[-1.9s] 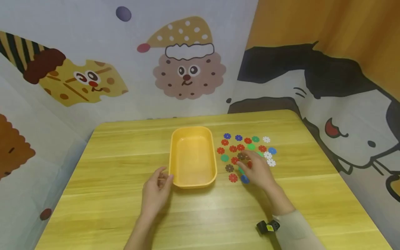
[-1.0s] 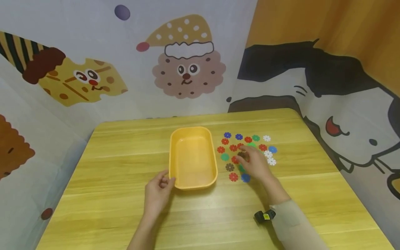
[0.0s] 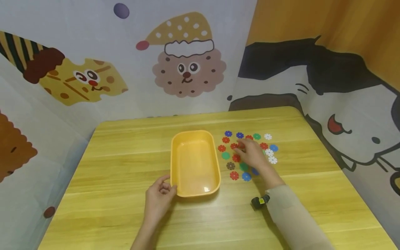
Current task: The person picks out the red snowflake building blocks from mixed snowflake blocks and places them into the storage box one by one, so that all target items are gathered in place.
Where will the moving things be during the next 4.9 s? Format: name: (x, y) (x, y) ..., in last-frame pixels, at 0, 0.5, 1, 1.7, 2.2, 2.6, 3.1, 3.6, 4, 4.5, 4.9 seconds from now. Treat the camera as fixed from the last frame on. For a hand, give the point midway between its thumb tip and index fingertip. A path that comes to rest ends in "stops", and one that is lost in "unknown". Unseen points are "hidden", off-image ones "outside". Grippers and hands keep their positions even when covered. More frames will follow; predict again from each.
red snowflake block: (234, 147) (234, 147) (234, 147) (234, 145) (234, 146) (233, 144) (221, 141) (202, 143) (196, 144) (190, 145) (186, 149)
right hand: (236, 145) (235, 145) (235, 148) (234, 148) (232, 149) (231, 147) (219, 141) (199, 145) (193, 145) (188, 148) (184, 152)

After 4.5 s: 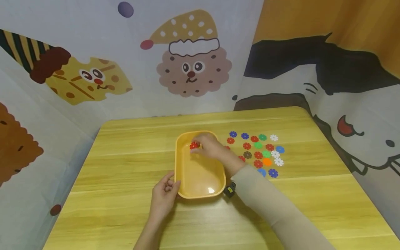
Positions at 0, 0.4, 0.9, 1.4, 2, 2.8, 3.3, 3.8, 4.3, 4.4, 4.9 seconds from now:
right hand: (192, 148) (188, 153) (189, 147) (192, 140) (217, 136) (227, 146) (226, 148) (226, 149) (225, 149) (224, 149) (225, 141)

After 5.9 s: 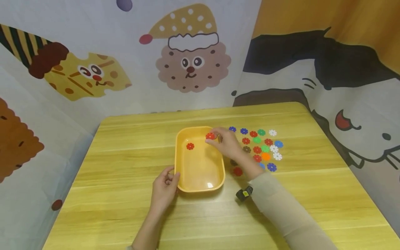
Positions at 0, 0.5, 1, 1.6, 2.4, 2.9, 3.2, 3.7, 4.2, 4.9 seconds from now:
red snowflake block: (211, 136) (200, 140) (192, 144) (190, 152) stops
right hand: (209, 137) (197, 142) (189, 146) (190, 155) (196, 137) (214, 133) (221, 134) (231, 141) (240, 150) (242, 155)

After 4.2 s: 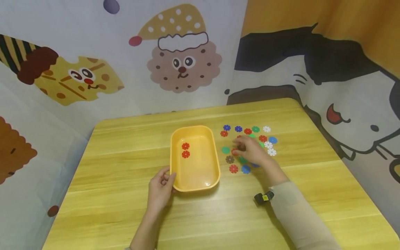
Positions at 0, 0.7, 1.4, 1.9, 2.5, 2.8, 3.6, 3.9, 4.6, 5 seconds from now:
red snowflake block: (235, 151) (235, 151) (235, 151) (235, 151) (228, 144) (224, 142) (203, 144) (197, 147) (186, 158) (186, 161)
right hand: (234, 148) (237, 153) (236, 154) (233, 151) (226, 145) (223, 143) (202, 146) (196, 148) (186, 161) (185, 164)

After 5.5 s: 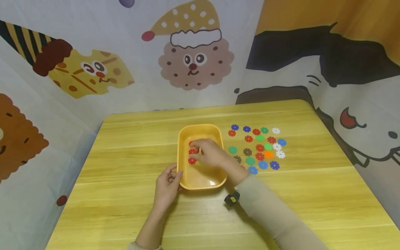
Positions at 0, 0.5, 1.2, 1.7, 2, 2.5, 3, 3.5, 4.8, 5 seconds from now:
red snowflake block: (241, 169) (241, 169) (241, 169) (241, 169) (241, 169) (241, 166) (242, 165) (242, 165) (237, 155) (235, 151)
right hand: (191, 153) (209, 141) (226, 149) (234, 162) (238, 166) (241, 169) (243, 169) (242, 169) (236, 158) (234, 154)

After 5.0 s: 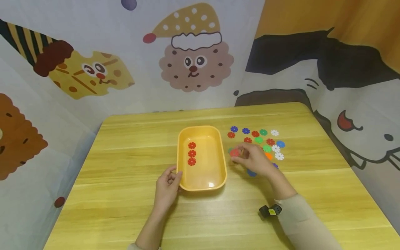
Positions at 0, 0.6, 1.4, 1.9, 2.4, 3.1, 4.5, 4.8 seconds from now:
red snowflake block: (234, 153) (219, 153) (198, 163) (192, 167) (191, 171) stops
right hand: (234, 155) (218, 156) (197, 165) (191, 172) (191, 171) (202, 155) (253, 151) (257, 154)

